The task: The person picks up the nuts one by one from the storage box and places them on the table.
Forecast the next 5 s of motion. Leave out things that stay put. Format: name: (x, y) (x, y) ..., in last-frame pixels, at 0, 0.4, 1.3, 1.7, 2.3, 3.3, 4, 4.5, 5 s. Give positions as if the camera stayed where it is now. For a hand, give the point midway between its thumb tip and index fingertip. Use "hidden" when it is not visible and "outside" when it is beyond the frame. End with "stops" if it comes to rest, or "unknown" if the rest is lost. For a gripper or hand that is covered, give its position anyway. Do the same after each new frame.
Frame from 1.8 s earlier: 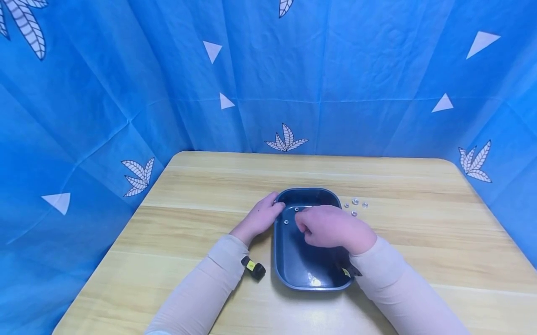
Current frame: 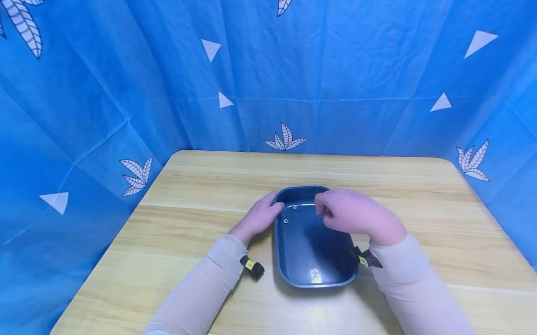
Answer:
right hand: (324, 217) (338, 206) (350, 205) (350, 206) (351, 205) (349, 203) (342, 205) (335, 208) (325, 213)

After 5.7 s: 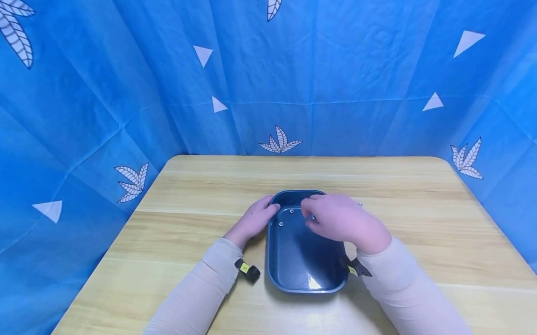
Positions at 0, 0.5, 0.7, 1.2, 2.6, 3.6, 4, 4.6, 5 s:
right hand: (305, 222) (295, 227) (292, 231) (280, 237) (279, 243) (295, 244) (298, 245) (299, 245) (293, 242)

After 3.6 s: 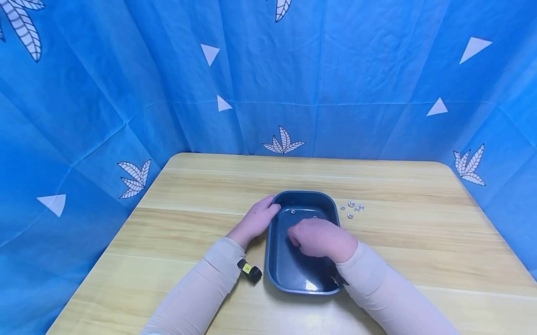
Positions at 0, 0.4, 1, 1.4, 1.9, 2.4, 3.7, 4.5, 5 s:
right hand: (297, 245) (300, 246) (301, 246) (296, 243) (297, 238) (310, 232) (330, 207) (343, 198) (344, 205)

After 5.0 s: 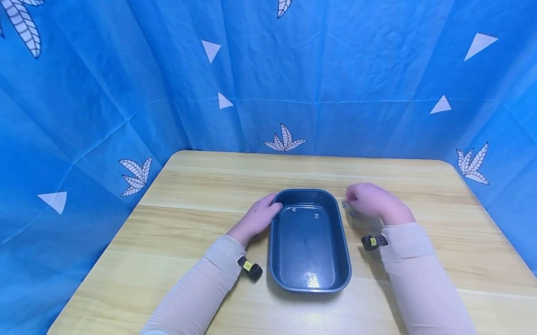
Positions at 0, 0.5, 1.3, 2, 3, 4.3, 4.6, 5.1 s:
right hand: (346, 203) (346, 206) (346, 199) (330, 202) (295, 220) (288, 230) (290, 229) (297, 227)

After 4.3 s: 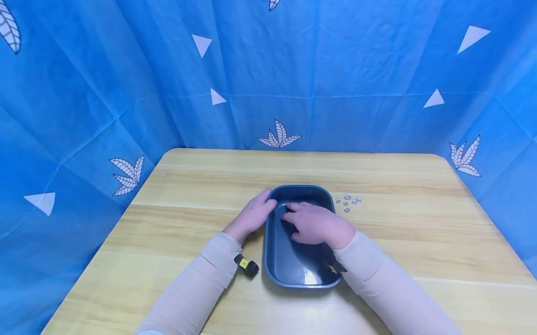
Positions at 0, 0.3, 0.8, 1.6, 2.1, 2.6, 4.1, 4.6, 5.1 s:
right hand: (284, 227) (286, 226) (292, 224) (302, 233) (302, 236) (299, 234) (326, 219) (338, 209) (340, 205)

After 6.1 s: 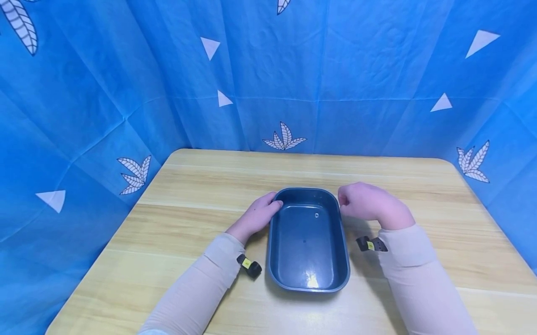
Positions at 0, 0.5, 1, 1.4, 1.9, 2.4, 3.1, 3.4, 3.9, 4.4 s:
right hand: (344, 208) (346, 209) (354, 210) (357, 210) (355, 207) (351, 206) (331, 206) (322, 207) (309, 214) (300, 218)

